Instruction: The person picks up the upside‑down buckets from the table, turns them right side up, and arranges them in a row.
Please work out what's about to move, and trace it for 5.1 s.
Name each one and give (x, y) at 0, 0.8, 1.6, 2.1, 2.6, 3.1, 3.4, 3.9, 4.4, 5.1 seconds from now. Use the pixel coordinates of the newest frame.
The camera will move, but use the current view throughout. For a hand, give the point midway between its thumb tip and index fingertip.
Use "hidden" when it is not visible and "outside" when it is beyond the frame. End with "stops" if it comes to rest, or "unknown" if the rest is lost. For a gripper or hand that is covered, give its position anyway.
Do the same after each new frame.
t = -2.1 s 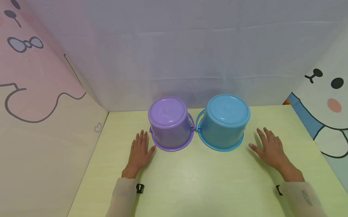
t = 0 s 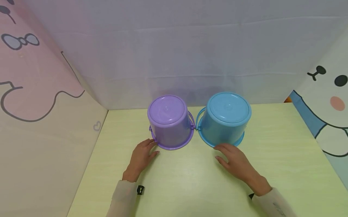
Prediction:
right hand: (214, 154) (195, 152) (187, 149) (186, 149) (186, 149) (185, 148) (185, 148) (185, 148) stops

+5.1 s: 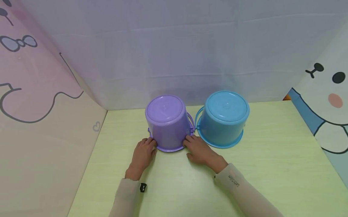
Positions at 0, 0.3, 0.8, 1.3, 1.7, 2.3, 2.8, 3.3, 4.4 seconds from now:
purple plastic bucket: (168, 124) (168, 123) (168, 122) (170, 121) (170, 120) (170, 119) (171, 119) stops
left hand: (154, 148) (154, 148) (154, 148) (154, 146) (155, 146) (154, 144) (153, 143) (153, 142) (151, 139)
right hand: (185, 150) (185, 150) (186, 147) (185, 145) (185, 145) (186, 143) (186, 142) (187, 141) (187, 138)

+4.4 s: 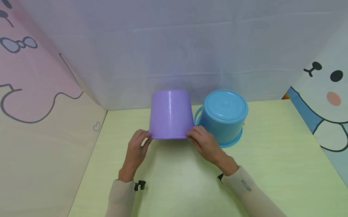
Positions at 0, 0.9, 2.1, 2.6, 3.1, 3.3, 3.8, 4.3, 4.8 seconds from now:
purple plastic bucket: (171, 116) (171, 119) (171, 123) (171, 123) (170, 123) (170, 124) (169, 124) (170, 126) (170, 128)
left hand: (151, 139) (150, 136) (149, 134) (148, 134) (148, 134) (147, 134) (146, 135) (145, 134) (143, 133)
right hand: (187, 137) (186, 136) (190, 137) (194, 137) (196, 139) (195, 141) (193, 143) (194, 142) (195, 140)

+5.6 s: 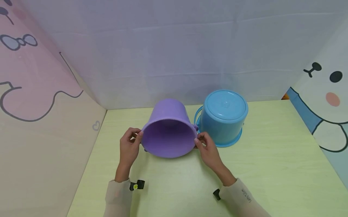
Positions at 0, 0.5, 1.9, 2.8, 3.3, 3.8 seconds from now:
purple plastic bucket: (169, 129) (169, 130) (168, 129) (168, 127) (167, 125) (165, 123)
left hand: (142, 133) (141, 131) (138, 127) (139, 125) (139, 123) (138, 120)
right hand: (194, 139) (196, 134) (195, 129) (194, 124) (193, 119) (190, 114)

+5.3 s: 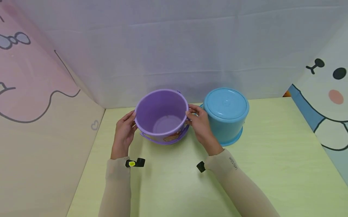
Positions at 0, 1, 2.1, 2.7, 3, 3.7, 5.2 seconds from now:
left hand: (135, 112) (135, 125) (158, 144) (175, 146) (182, 146) (195, 143) (206, 144)
right hand: (186, 109) (194, 127) (218, 142) (229, 143) (234, 144) (241, 143) (235, 147)

